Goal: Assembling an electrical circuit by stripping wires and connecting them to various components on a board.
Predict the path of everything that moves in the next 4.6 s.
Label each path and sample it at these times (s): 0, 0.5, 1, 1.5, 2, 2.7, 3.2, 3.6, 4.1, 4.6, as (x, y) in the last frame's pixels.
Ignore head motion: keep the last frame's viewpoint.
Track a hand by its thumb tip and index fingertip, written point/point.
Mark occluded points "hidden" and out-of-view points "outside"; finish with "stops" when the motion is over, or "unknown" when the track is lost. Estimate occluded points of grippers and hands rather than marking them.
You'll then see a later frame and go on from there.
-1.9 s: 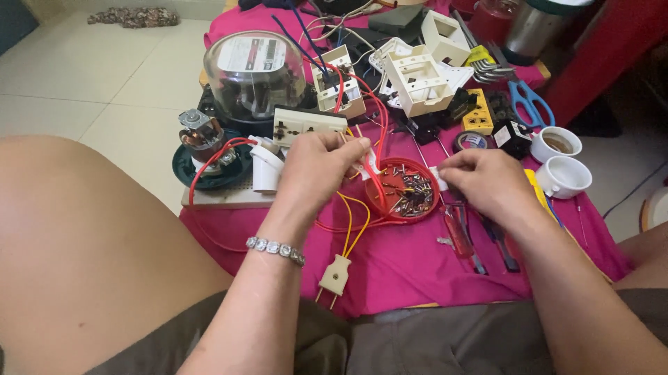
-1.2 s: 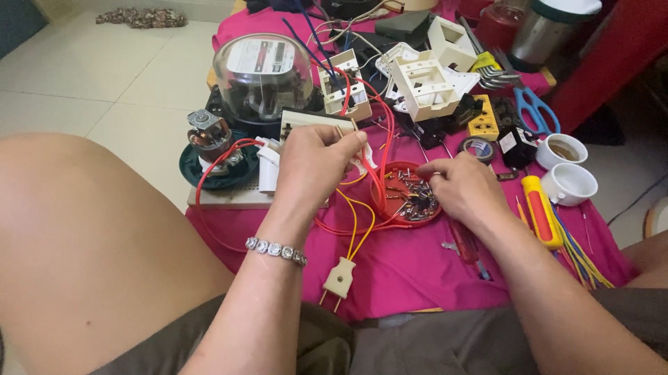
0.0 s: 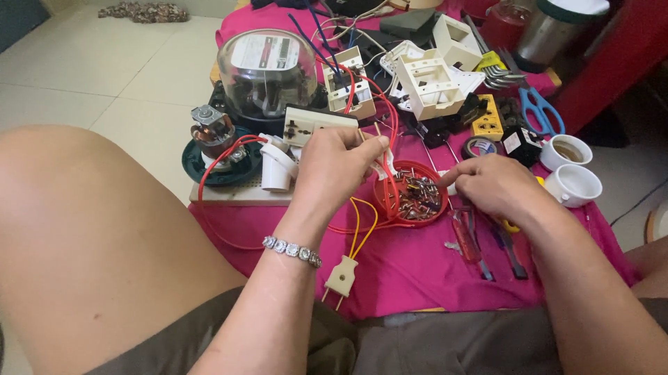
white plug body with red wires: (383, 161) (384, 162) (386, 161) (370, 154) (351, 135) (366, 145) (368, 145) (377, 151) (380, 150) (383, 152)
left hand: (381, 143)/(377, 156) (382, 145)/(378, 155) (384, 144)/(380, 157) (371, 136)/(368, 148) (348, 115)/(344, 121) (366, 126)/(363, 133) (367, 127)/(364, 135) (376, 132)/(373, 140) (378, 135)/(376, 142) (380, 136)/(378, 143)
right hand: (461, 188)/(440, 190) (455, 187)/(438, 183) (451, 192)/(430, 185) (437, 193)/(412, 186) (432, 184)/(414, 173) (445, 178)/(435, 169) (447, 179)/(442, 173) (417, 203)/(412, 200) (413, 207)/(407, 200) (419, 206)/(415, 203)

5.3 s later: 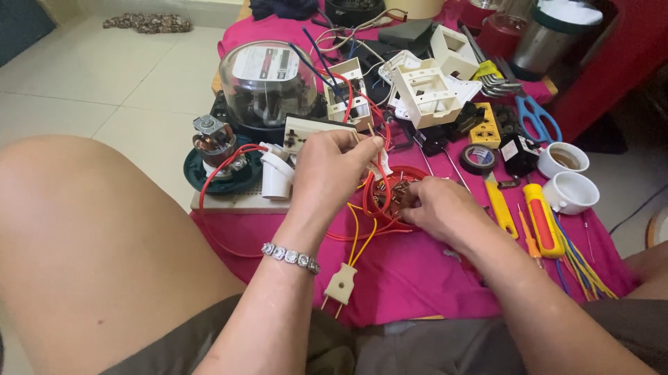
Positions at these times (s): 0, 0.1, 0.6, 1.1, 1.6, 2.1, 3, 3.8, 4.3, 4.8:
white plug body with red wires: (380, 162) (381, 162) (386, 159) (386, 156) (391, 157) (394, 161) (393, 162) (392, 166) (393, 170) (392, 175)
left hand: (376, 146)/(374, 153) (376, 146)/(373, 154) (379, 143)/(377, 150) (384, 142)/(379, 147) (391, 142)/(387, 149) (392, 146)/(385, 144) (391, 156)/(385, 153) (387, 155)/(381, 155) (389, 159)/(383, 168) (390, 164)/(386, 164)
right hand: (405, 218)/(407, 214) (404, 218)/(409, 214) (416, 174)/(400, 164) (386, 169)/(381, 167) (385, 167)/(383, 166) (390, 169)/(389, 169) (395, 175)/(391, 172) (444, 147)/(431, 125) (429, 167)/(419, 156) (401, 182)/(401, 168)

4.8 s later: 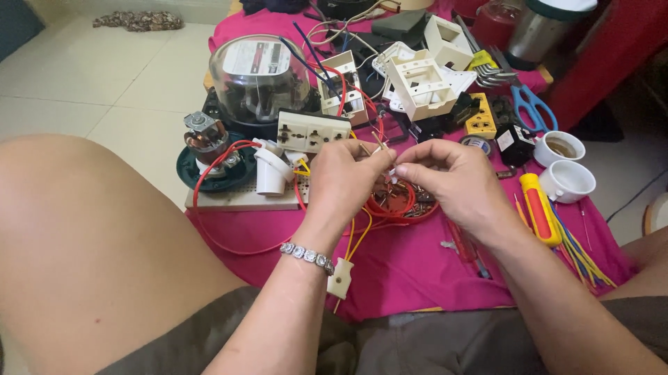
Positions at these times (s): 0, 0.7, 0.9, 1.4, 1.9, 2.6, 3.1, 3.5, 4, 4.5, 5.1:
white plug body with red wires: (389, 168) (386, 157) (386, 157) (394, 162) (394, 182) (393, 199) (394, 185) (400, 153) (392, 139) (399, 135) (409, 133)
small white plug cover: (447, 181) (447, 181) (447, 181) (447, 181) (447, 181) (447, 181) (447, 180) (443, 175) (443, 172) (427, 128) (420, 128)
left hand: (387, 157)/(383, 156) (393, 158)/(389, 159) (395, 158)/(389, 158) (393, 155)/(387, 153) (399, 169)/(389, 170) (402, 189)/(392, 188) (403, 172)/(393, 176) (403, 159)/(396, 153) (387, 141)/(387, 141) (406, 157)/(396, 131) (404, 149)/(413, 118)
right hand: (398, 174)/(398, 160) (399, 172)/(406, 160) (396, 174)/(400, 160) (398, 169)/(390, 171) (398, 186)/(395, 197) (397, 200)/(399, 218) (459, 186)/(452, 178) (443, 182)/(447, 170) (444, 182)/(451, 167) (427, 143)/(439, 119) (420, 138)/(444, 95)

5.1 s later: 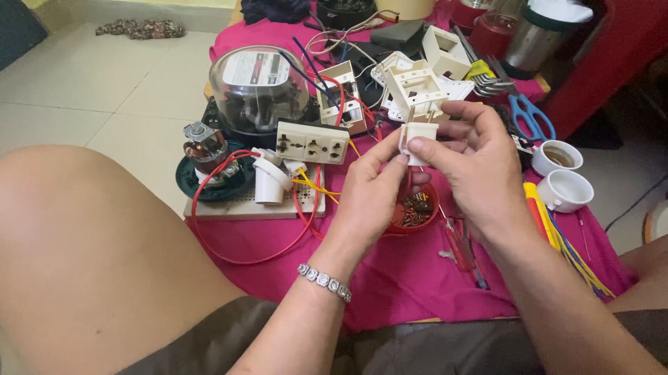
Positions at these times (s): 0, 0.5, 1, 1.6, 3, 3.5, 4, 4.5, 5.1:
white plug body with red wires: (409, 144) (425, 147) (419, 151) (415, 152) (416, 168) (434, 145) (421, 145) (401, 164) (366, 150)
small white plug cover: (421, 141) (426, 144) (418, 150) (414, 151) (414, 166) (434, 146) (421, 146) (401, 165) (366, 151)
left hand: (404, 160)/(413, 129) (423, 174)/(418, 131) (419, 177)/(410, 133) (422, 176)/(417, 154) (407, 185)/(411, 164) (419, 175)/(412, 148) (388, 153)/(390, 146) (392, 176)/(390, 168) (362, 161)/(359, 162)
right hand: (420, 149)/(444, 107) (431, 149)/(421, 134) (431, 144)/(418, 138) (419, 139)/(417, 138) (428, 142)/(418, 165) (457, 143)/(441, 123) (442, 149)/(425, 132) (413, 164)/(410, 145) (418, 191)/(412, 185)

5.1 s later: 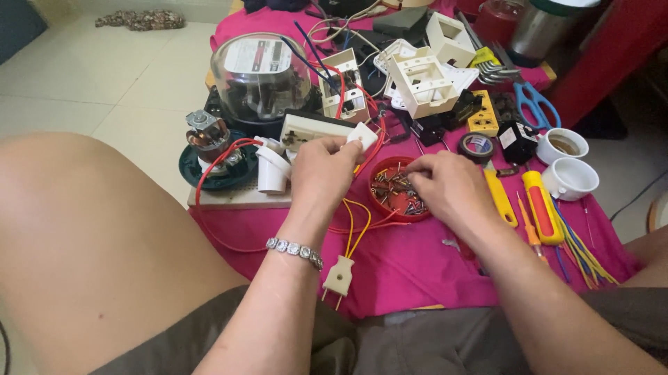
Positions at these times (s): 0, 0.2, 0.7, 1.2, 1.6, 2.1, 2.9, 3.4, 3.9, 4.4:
white plug body with red wires: (361, 138) (391, 155) (408, 133) (400, 126) (378, 137) (373, 146) (370, 149) (372, 146) stops
small white plug cover: (361, 139) (392, 157) (408, 134) (400, 127) (378, 138) (373, 147) (370, 150) (372, 147) stops
cream three-socket power strip: (317, 129) (317, 129) (308, 132) (317, 110) (338, 124) stops
left hand: (357, 149)/(355, 150) (382, 166)/(381, 163) (399, 147)/(400, 141) (391, 141)/(387, 132) (377, 146)/(370, 143) (371, 155)/(367, 156) stops
right hand: (415, 179)/(409, 174) (395, 164)/(393, 154) (361, 158)/(347, 120) (355, 166)/(356, 149) (372, 174)/(375, 171) (374, 180)/(374, 179) (455, 185)/(446, 177) (419, 191)/(403, 183) (394, 187)/(388, 184) (388, 187)/(392, 184)

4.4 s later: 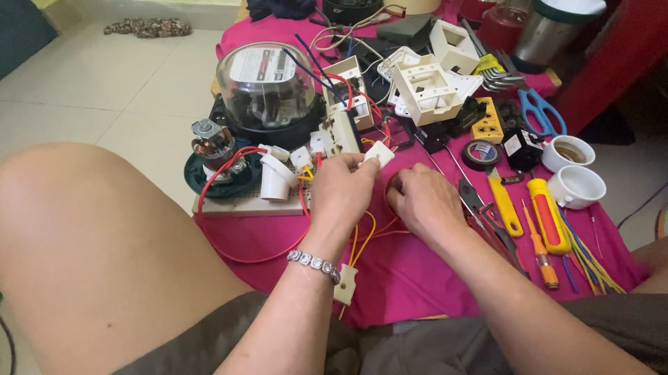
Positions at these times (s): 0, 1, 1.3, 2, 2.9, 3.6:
white plug body with red wires: (378, 156) (389, 159) (391, 159) (397, 159) (408, 160) (371, 144)
small white plug cover: (378, 157) (389, 159) (391, 159) (397, 159) (408, 160) (371, 144)
left hand: (373, 165)/(369, 167) (388, 171)/(380, 169) (389, 173)/(382, 171) (392, 172)/(388, 171) (401, 183)/(401, 155) (371, 156)/(370, 155)
right hand: (390, 194)/(394, 190) (401, 166)/(405, 161) (398, 164)/(406, 153) (404, 164)/(412, 140) (413, 147)/(419, 143) (452, 189)/(448, 184)

